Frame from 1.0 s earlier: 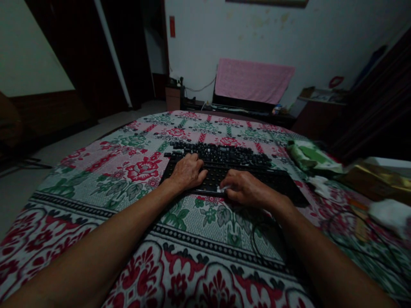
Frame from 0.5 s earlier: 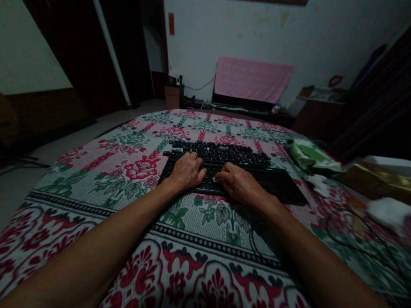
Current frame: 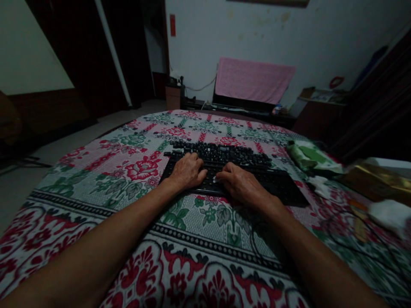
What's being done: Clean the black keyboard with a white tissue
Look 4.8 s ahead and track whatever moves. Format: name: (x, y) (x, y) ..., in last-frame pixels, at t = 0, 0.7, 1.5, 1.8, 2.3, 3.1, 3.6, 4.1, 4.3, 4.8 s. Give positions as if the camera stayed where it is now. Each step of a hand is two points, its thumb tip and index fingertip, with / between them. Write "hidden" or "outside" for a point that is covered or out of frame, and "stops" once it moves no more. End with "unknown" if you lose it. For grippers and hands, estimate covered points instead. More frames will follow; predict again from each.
small white tissue: (216, 181) (216, 176) (218, 178) (221, 182) (220, 177) (221, 173) (222, 172) (216, 164) (217, 164) (221, 165)
right hand: (224, 180)/(219, 182) (227, 181)/(218, 178) (228, 180)/(219, 178) (228, 180)/(222, 181) (228, 177)/(222, 176) (230, 175)/(222, 172) (231, 175)/(224, 173) (223, 165)/(217, 165) stops

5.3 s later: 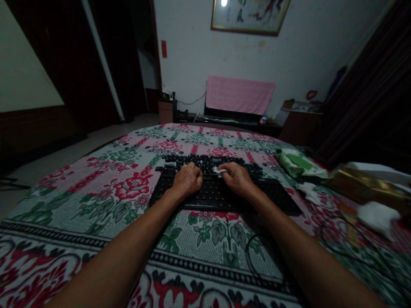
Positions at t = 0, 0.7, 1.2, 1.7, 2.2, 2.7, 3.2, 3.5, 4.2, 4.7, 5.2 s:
small white tissue: (219, 171) (220, 180) (217, 183) (221, 184) (221, 185) (221, 189) (220, 189) (225, 178) (221, 185) (220, 184) (217, 188)
right hand: (224, 173)/(218, 171) (225, 180)/(220, 180) (224, 183)/(217, 181) (226, 183)/(221, 182) (227, 185)/(222, 185) (227, 188)/(221, 188) (227, 189)/(221, 189) (232, 181)/(225, 179) (230, 187)/(223, 184) (228, 186)/(222, 183) (227, 191)/(218, 188)

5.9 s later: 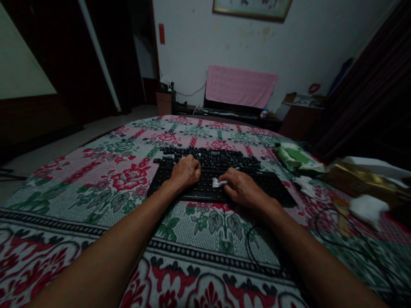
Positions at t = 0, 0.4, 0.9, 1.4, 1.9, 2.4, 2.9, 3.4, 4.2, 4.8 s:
small white tissue: (217, 183) (215, 185) (216, 186) (215, 188) (214, 190) (213, 191) (212, 193) (213, 195) (220, 191) (218, 192)
right hand: (226, 185)/(219, 184) (225, 186)/(217, 186) (225, 187)/(218, 187) (225, 189)/(216, 188) (224, 190)/(215, 189) (222, 191)/(213, 191) (219, 193)/(211, 194) (219, 195)/(212, 196) (227, 193)/(219, 192) (226, 193)/(218, 194)

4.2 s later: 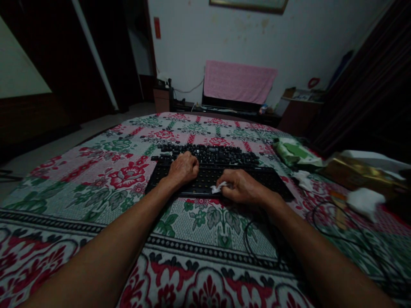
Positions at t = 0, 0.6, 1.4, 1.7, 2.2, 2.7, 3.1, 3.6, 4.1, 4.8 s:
small white tissue: (218, 187) (216, 188) (224, 182) (223, 188) (225, 188) (225, 183) (225, 175) (227, 179) (229, 191) (228, 182)
left hand: (196, 165)/(196, 168) (196, 166)/(196, 167) (197, 166)/(197, 168) (210, 173)/(210, 172) stops
right hand: (226, 188)/(217, 188) (224, 189)/(216, 190) (230, 184)/(224, 186) (230, 188)/(222, 189) (233, 188)/(226, 189) (231, 183)/(226, 183) (233, 175)/(225, 176) (233, 182)/(226, 179) (236, 191)/(230, 191) (233, 182)/(227, 182)

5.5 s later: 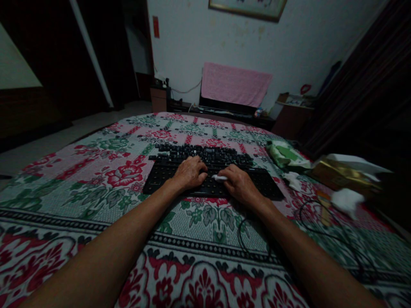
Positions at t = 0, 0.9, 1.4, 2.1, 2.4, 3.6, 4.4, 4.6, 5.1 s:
small white tissue: (218, 178) (221, 179) (219, 172) (217, 173) (212, 171) (214, 168) (215, 166) (220, 166) (216, 167)
right hand: (225, 180)/(218, 178) (227, 180)/(220, 178) (223, 172)/(219, 172) (221, 173)/(217, 172) (218, 170)/(213, 170) (220, 168)/(214, 167) (220, 167)/(215, 166) (226, 166)/(221, 166) (221, 167)/(215, 167)

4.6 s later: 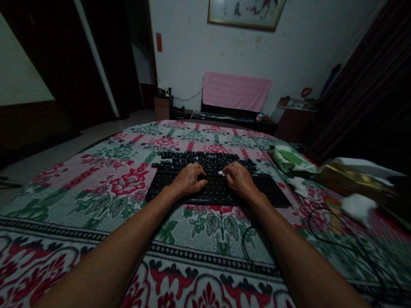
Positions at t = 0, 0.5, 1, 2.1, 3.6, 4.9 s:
small white tissue: (222, 173) (218, 173) (227, 170) (224, 171) (230, 175) (223, 179)

